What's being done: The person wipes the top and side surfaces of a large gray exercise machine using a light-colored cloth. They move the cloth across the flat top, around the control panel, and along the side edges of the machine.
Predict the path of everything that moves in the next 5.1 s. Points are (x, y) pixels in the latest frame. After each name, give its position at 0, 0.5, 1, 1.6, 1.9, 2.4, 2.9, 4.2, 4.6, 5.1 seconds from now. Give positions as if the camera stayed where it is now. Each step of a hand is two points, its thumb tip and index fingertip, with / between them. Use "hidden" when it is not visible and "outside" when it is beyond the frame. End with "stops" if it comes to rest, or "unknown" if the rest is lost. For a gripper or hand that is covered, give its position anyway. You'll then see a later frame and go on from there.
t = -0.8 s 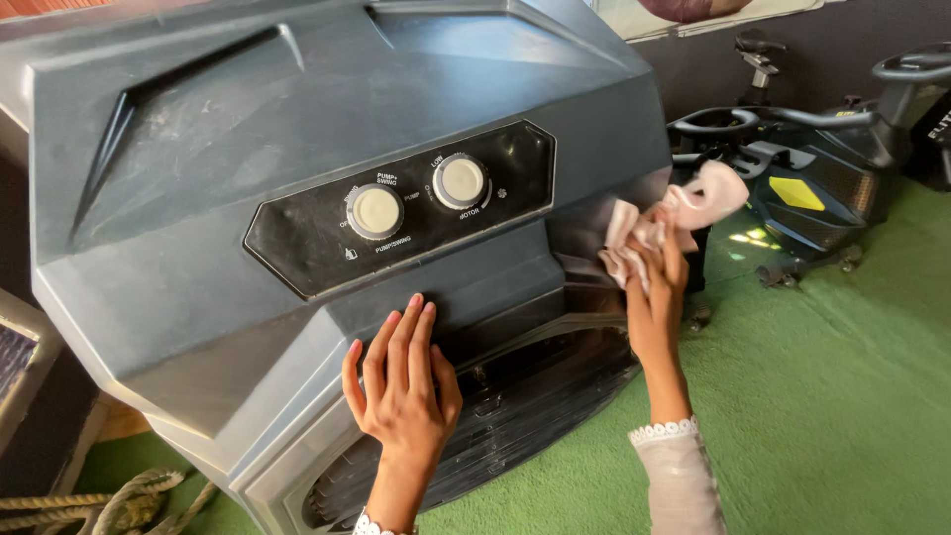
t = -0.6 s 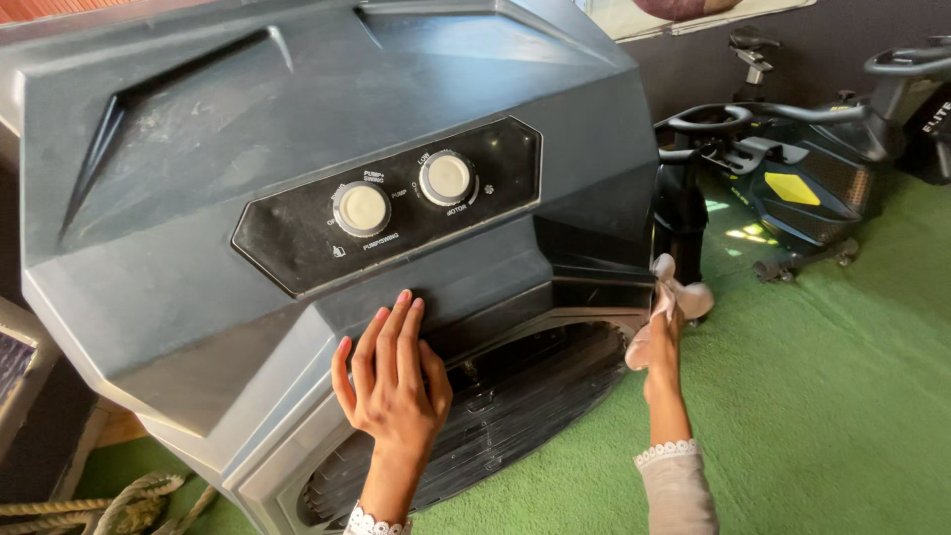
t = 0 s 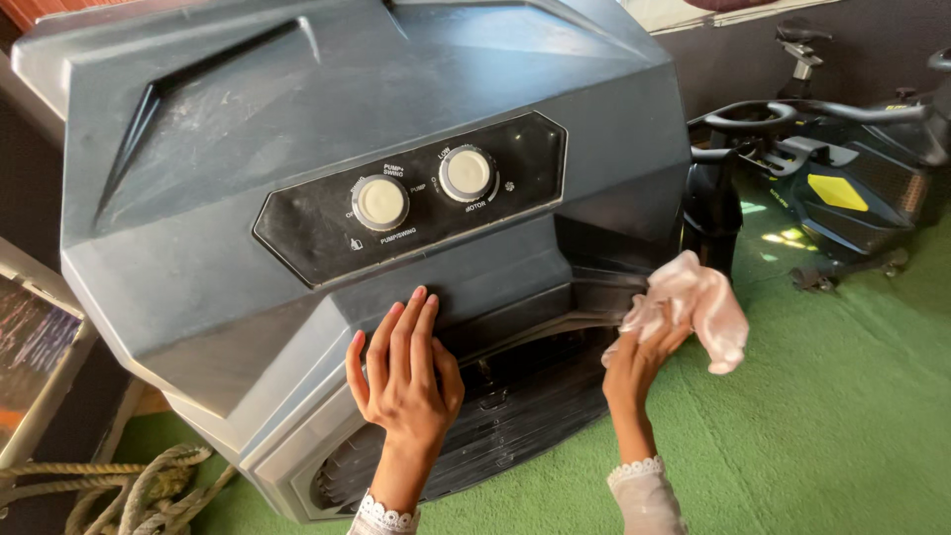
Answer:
light pink cloth: (687, 308) (676, 251) (677, 327) (696, 286) (677, 344) (503, 342) (694, 339) (494, 289) (335, 431) (401, 430)
left hand: (424, 334)/(426, 297) (420, 334)/(424, 297) (419, 332)/(423, 295) (425, 332)/(420, 292) (428, 333)/(418, 292) (390, 344)/(397, 309) (390, 342)/(399, 306) (278, 372)/(295, 359) (217, 386)/(246, 378) (240, 386)/(264, 379)
right hand: (625, 315)/(666, 295) (673, 264)/(665, 238) (674, 323)/(686, 312) (638, 330)/(661, 305) (647, 340)/(681, 329) (472, 406)/(488, 363) (674, 345)/(673, 336) (425, 352)/(426, 319) (349, 405)/(347, 384) (378, 424)/(386, 410)

